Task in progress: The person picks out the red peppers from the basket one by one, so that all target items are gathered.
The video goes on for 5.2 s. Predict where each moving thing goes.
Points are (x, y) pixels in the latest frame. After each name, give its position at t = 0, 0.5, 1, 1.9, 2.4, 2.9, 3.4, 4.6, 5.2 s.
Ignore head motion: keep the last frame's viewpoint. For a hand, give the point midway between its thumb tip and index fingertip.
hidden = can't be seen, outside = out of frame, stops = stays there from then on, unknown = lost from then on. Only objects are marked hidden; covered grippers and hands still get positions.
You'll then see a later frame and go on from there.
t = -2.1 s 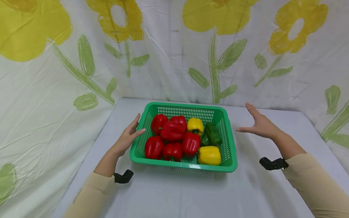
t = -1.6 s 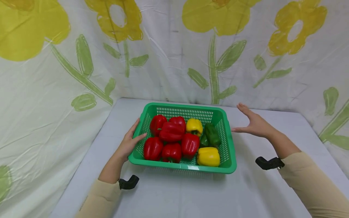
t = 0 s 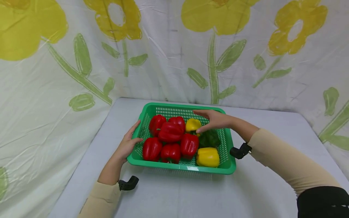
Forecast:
red bell pepper: (171, 132) (171, 132) (171, 132) (171, 132) (171, 132) (171, 132) (171, 132) (176, 128) (191, 122)
right hand: (192, 121) (184, 121) (173, 125) (166, 127) (163, 130) (164, 132) (163, 133) (171, 128) (184, 120)

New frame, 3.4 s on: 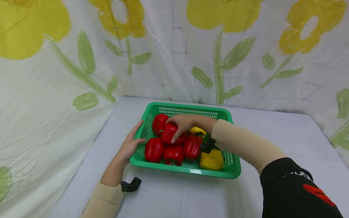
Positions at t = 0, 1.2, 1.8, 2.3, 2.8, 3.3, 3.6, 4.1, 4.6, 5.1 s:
red bell pepper: (174, 133) (179, 129) (195, 123) (206, 120) (220, 118) (233, 115) (240, 113) (244, 120) (242, 124) (241, 126)
right hand: (166, 133) (174, 129) (188, 121) (202, 117) (218, 113) (231, 110) (241, 108) (243, 116) (241, 120) (241, 123)

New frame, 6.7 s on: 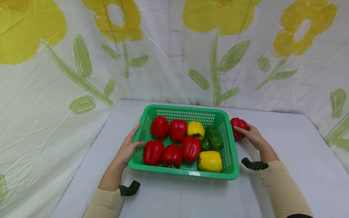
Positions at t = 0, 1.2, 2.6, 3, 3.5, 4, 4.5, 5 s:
right hand: (236, 125) (250, 120) (229, 125) (220, 128) (203, 138) (196, 143) (190, 142) (188, 143)

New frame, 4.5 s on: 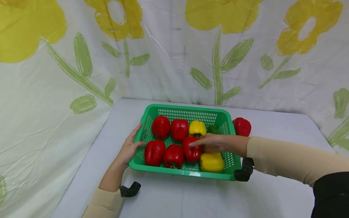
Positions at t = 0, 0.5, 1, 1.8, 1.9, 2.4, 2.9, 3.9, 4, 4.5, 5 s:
red bell pepper: (192, 150) (191, 149) (190, 148) (190, 148) (190, 148) (193, 146) (195, 144) (203, 133) (205, 132) (215, 127) (230, 120)
right hand: (191, 142) (190, 143) (189, 143) (188, 142) (188, 142) (191, 140) (192, 139) (200, 128) (202, 126) (213, 122) (230, 115)

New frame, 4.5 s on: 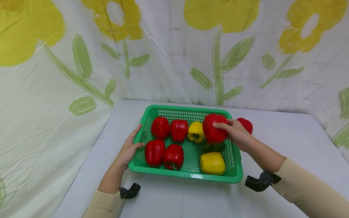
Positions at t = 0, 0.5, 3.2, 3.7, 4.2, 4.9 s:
red bell pepper: (215, 128) (230, 121) hidden hidden (263, 129) (263, 129)
right hand: (213, 123) (230, 116) unknown

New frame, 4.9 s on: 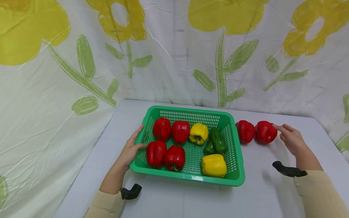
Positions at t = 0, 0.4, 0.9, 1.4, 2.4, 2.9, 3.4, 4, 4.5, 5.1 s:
right hand: (278, 124) (278, 120) (272, 113) (263, 108) (228, 106) (207, 113) (196, 117) (189, 120) (186, 122) (179, 126)

